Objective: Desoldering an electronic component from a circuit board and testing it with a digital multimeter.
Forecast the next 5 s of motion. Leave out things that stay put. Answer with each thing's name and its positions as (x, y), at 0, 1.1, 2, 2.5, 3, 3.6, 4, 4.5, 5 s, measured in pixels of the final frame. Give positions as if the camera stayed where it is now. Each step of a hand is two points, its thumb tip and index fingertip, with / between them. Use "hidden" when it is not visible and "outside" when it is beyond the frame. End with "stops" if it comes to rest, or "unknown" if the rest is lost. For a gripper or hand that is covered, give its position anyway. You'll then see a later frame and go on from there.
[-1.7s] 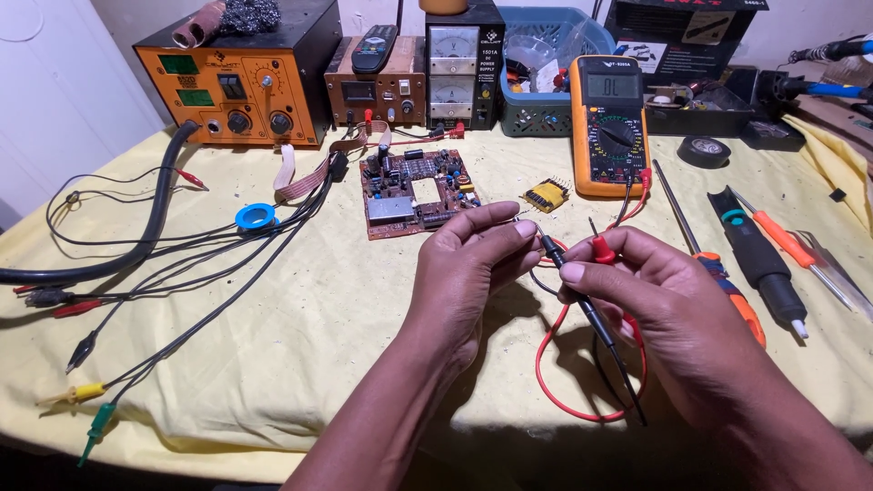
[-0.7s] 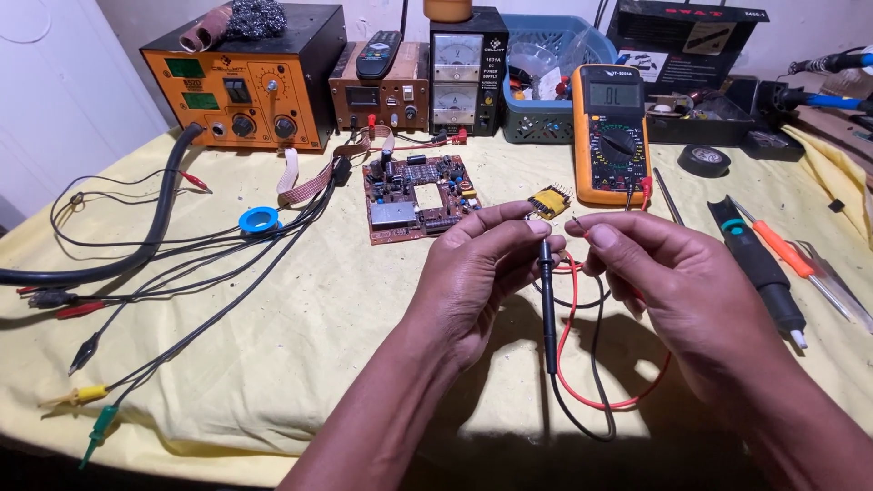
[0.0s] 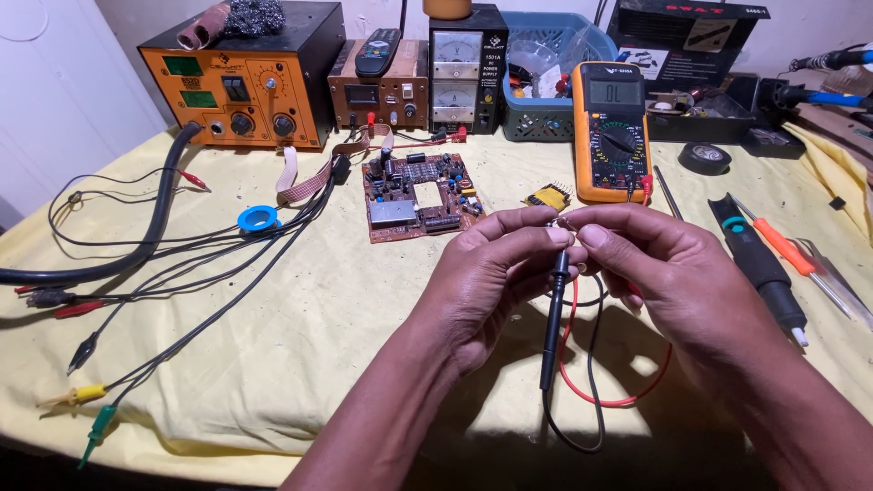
black multimeter probe: (554, 318) (556, 326) (547, 307) (520, 296) (595, 297) (621, 299) (622, 301) (618, 302) (612, 302)
red multimeter probe: (626, 288) (630, 289) (593, 264) (576, 271) (631, 282) (656, 283) (655, 286) (653, 288) (645, 289)
small black diode: (557, 222) (566, 231) (548, 221) (530, 213) (432, 217) (387, 245) (361, 261) stops
left hand: (567, 237)/(558, 214) (578, 249)/(560, 224) (558, 231)/(543, 215) (538, 220)/(526, 205) (427, 225)/(426, 214) (361, 247)/(354, 234) (495, 258)/(487, 258) (488, 272)/(479, 271) (489, 257)/(480, 258)
right hand: (584, 236)/(563, 220) (594, 238)/(573, 232) (556, 261)/(566, 248) (533, 279)/(552, 259) (584, 282)/(598, 268) (611, 281)/(621, 265) (611, 284)/(621, 265) (610, 286)/(616, 269) (605, 287)/(612, 269)

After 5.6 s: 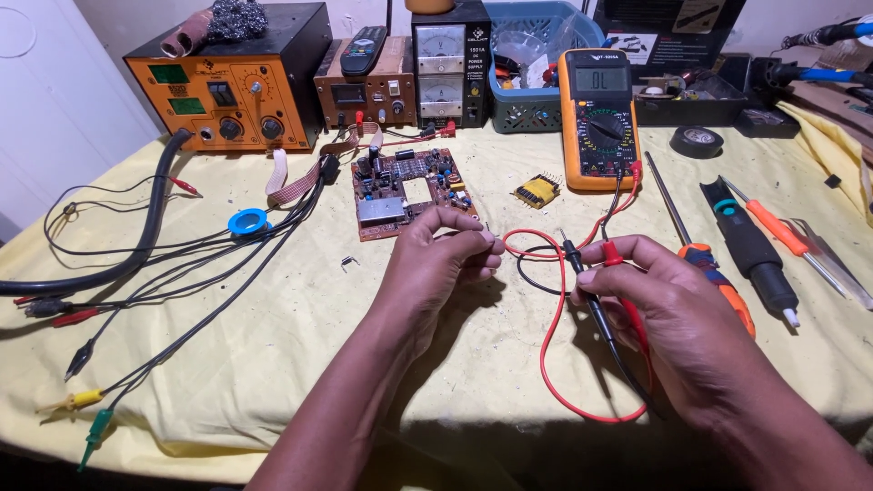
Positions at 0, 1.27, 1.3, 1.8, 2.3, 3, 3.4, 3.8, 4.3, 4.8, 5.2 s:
black multimeter probe: (588, 292) (551, 293) (551, 293) (541, 304) (551, 331) (552, 335) (552, 337) (538, 302) (552, 299) stops
red multimeter probe: (619, 274) (587, 268) (587, 268) (602, 278) (609, 285) (614, 287) (614, 289) (565, 273) (579, 270) stops
small black diode: (488, 235) (518, 218) (518, 218) (524, 223) (543, 235) (548, 240) (548, 242) (532, 214) (513, 212) (521, 207) (528, 207)
left hand: (489, 238)/(476, 228) (516, 226)/(515, 207) (516, 225)/(516, 207) (526, 232)/(523, 207) (550, 251)/(525, 230) (553, 256)/(526, 230) (555, 259)/(527, 232) (537, 226)/(530, 204) (521, 228)/(514, 193) (525, 218)/(518, 198) (536, 218)/(527, 199)
right hand: (580, 281)/(584, 259) (543, 287)/(538, 253) (543, 285)/(537, 253) (587, 237)/(547, 236) (559, 245)/(539, 228) (562, 249)/(543, 231) (563, 252)/(545, 235) (526, 282)/(542, 272) (539, 277)/(552, 273) stops

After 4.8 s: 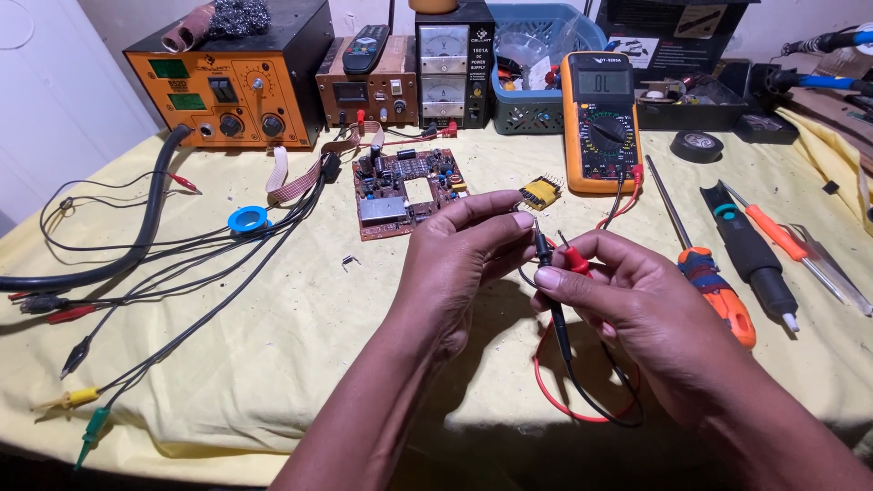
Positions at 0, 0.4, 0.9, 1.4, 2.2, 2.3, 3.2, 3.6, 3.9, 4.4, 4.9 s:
black multimeter probe: (554, 297) (554, 298) (548, 301) (550, 306) (549, 309) (549, 309) (519, 293) (550, 288) (552, 286) (562, 290) (565, 292)
red multimeter probe: (581, 267) (583, 269) (619, 279) (609, 273) (598, 266) (598, 266) (551, 279) (585, 273) (586, 273) (597, 278) (599, 282)
small black diode: (525, 209) (533, 208) (533, 212) (539, 211) (541, 213) (540, 214) (501, 212) (368, 217) (354, 254) (343, 254) (343, 254)
left hand: (530, 219)/(522, 199) (541, 220)/(532, 201) (544, 223)/(528, 202) (550, 226)/(527, 212) (553, 228)/(533, 214) (550, 231)/(531, 214) (513, 219)/(496, 203) (363, 222)/(366, 214) (344, 244)/(349, 247) (488, 266)/(485, 258) (486, 247)/(477, 260)
right hand: (540, 274)/(552, 276) (539, 278)/(555, 277) (581, 231)/(559, 222) (557, 223)/(544, 208) (563, 220)/(547, 210) (561, 222)/(545, 212) (507, 303)/(521, 279) (538, 288)/(558, 277) (542, 287)/(554, 275) (554, 293)/(568, 277) (558, 295)/(568, 280)

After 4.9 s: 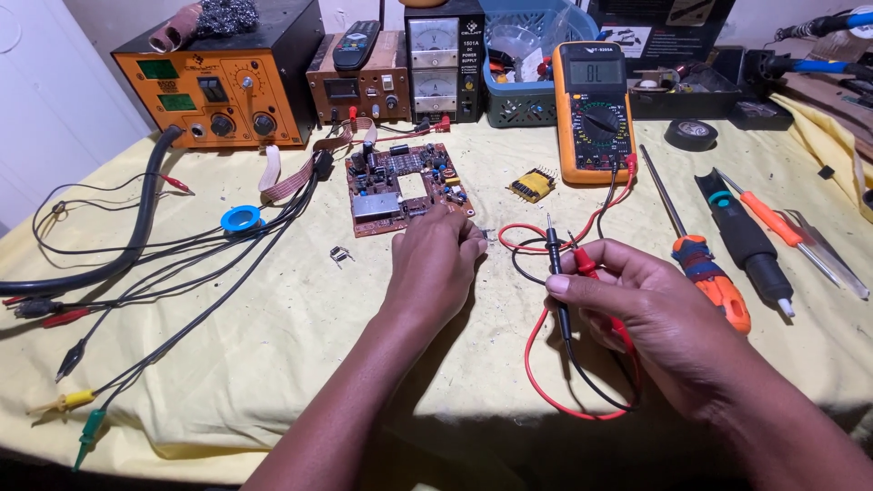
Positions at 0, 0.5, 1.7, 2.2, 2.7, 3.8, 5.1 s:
black multimeter probe: (558, 284) (555, 286) (552, 290) (539, 285) (541, 284) (542, 302) (544, 313)
red multimeter probe: (591, 273) (587, 275) (581, 279) (570, 273) (572, 273) (591, 270) (577, 264)
small black diode: hidden (482, 241) (482, 221) (508, 211) (510, 209) (526, 212) (529, 222)
left hand: (480, 241)/(471, 255) (479, 250)/(478, 252) (472, 225)/(486, 204) (507, 218)/(504, 201) (515, 217)/(508, 198) (538, 226)/(511, 212) (541, 235)/(513, 223)
right hand: (550, 287)/(560, 271) (547, 290)/(557, 274) (543, 294)/(554, 280) (529, 287)/(537, 274) (533, 286)/(538, 272) (545, 223)/(531, 211) (554, 228)/(533, 222)

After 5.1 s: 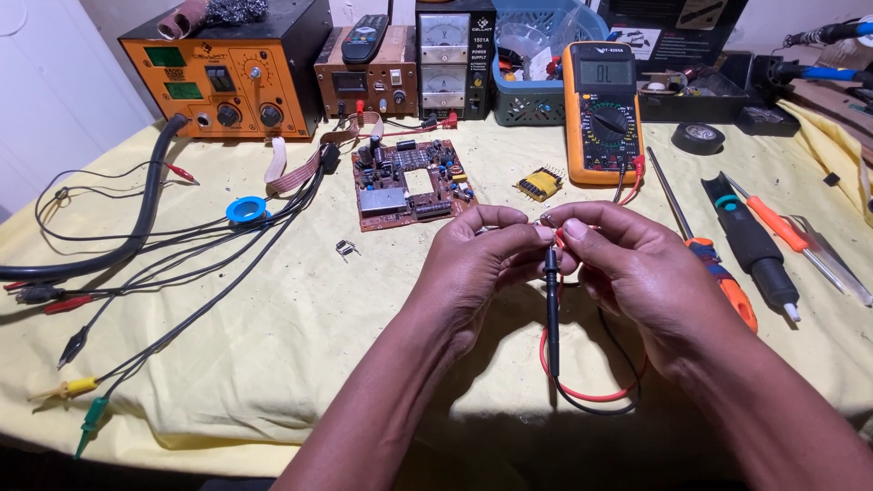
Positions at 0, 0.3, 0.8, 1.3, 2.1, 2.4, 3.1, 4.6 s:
black multimeter probe: (552, 311) (552, 311) (529, 290) (553, 284) (550, 282) (544, 283) (547, 290) (523, 277)
red multimeter probe: (587, 263) (586, 263) (555, 259) (579, 253) (577, 252) (594, 280) (601, 264) (568, 252)
small black diode: (540, 220) (540, 219) (522, 201) (513, 198) (524, 197) (525, 198) (545, 199) (524, 192)
left hand: (552, 233)/(523, 220) (551, 234)/(522, 219) (529, 214)/(526, 189) (518, 208)/(512, 184) (530, 204)/(510, 183) (534, 205)/(508, 184) (549, 214)/(510, 192) (531, 200)/(509, 176)
right hand: (564, 226)/(543, 220) (564, 226)/(542, 219) (523, 262)/(546, 256) (541, 257)/(551, 247) (542, 261)/(542, 239) (550, 234)/(542, 240) (564, 205)/(547, 195) (528, 264)/(543, 233)

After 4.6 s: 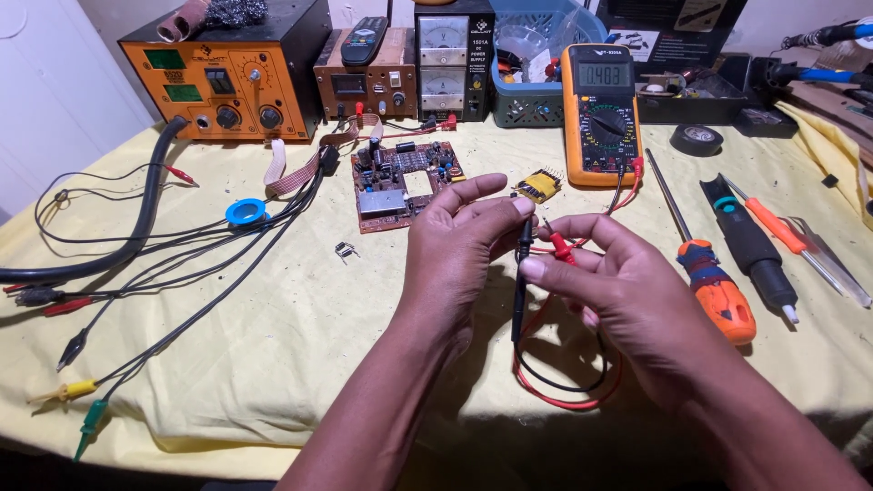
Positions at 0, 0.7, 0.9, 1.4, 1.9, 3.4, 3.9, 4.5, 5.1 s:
black multimeter probe: (521, 280) (551, 284) (558, 284) (558, 285) (556, 289) (563, 293) stops
red multimeter probe: (566, 255) (593, 263) (599, 264) (597, 263) (596, 267) (601, 273) stops
small black diode: (522, 195) (335, 233) (338, 239) stops
left hand: (529, 204)/(507, 180) (332, 230)/(331, 228) (334, 236)/(333, 241) (337, 232)/(343, 239) (338, 222)/(340, 231) (454, 223)/(462, 239) (457, 213)/(466, 218) (463, 237)/(489, 232) (479, 227)/(476, 228)
right hand: (527, 267)/(542, 237) (543, 273)/(562, 249) (550, 272)/(571, 245) (548, 276)/(570, 250) (549, 277)/(566, 255) (555, 281)/(574, 262) stops

